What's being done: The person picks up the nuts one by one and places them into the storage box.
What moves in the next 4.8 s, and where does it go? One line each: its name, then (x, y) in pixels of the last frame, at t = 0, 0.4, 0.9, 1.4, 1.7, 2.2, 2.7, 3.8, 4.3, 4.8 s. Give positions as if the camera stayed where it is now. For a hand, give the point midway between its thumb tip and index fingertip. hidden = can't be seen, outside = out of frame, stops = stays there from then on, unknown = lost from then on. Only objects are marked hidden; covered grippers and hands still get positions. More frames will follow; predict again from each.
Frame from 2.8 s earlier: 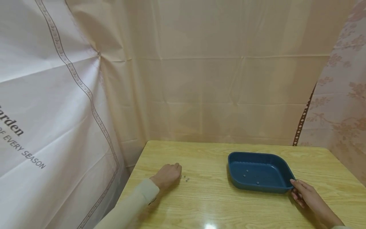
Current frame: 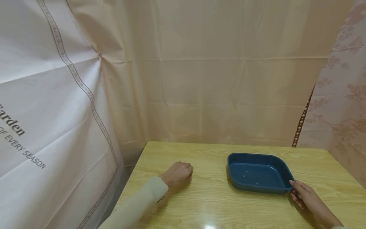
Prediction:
left hand: (191, 174) (193, 174) (196, 173) (200, 173) (204, 173) (209, 172) (215, 171) (225, 169) (234, 170) (237, 170)

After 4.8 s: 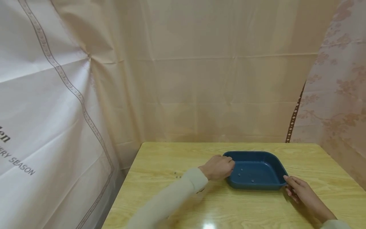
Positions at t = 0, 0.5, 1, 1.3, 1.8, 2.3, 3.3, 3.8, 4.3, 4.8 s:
left hand: (233, 168) (236, 168) (239, 170) (240, 171) (230, 165) (209, 167) (178, 174) stops

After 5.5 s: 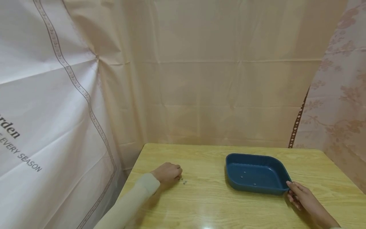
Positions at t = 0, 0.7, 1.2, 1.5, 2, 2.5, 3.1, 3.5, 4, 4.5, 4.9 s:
small metal nut: hidden hidden hidden hidden hidden hidden hidden (185, 169) (189, 169) (193, 169) (195, 169)
left hand: (179, 176) (179, 176) (176, 178) (176, 178) (177, 176) (179, 174) (183, 171) (186, 170) (190, 170) (194, 169) (196, 170)

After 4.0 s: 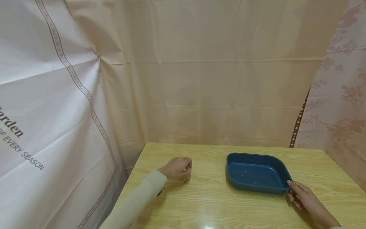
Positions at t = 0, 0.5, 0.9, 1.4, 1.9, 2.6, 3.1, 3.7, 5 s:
small metal nut: (189, 169) (193, 168) (195, 169) (199, 168) (203, 168) (210, 168) (216, 169) (223, 169) hidden
left hand: (191, 169) (195, 169) (197, 169) (201, 168) (205, 168) (212, 169) (218, 169) (224, 170) (242, 173)

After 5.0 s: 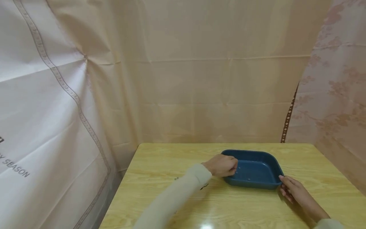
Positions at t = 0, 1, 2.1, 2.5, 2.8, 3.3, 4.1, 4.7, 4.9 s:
left hand: (235, 170) (245, 175) (243, 175) (238, 171) (227, 170) (210, 169) (180, 174) (172, 177) (174, 177)

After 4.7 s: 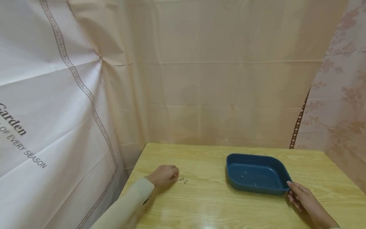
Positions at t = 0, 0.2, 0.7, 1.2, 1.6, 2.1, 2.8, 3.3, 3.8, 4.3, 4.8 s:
small metal nut: (181, 180) (181, 180) (181, 180) hidden hidden hidden hidden hidden hidden (186, 171) (189, 171)
left hand: (178, 177) (180, 177) (181, 180) (182, 180) (180, 181) (180, 180) (180, 179) (181, 177) (184, 174) (187, 173) (190, 171)

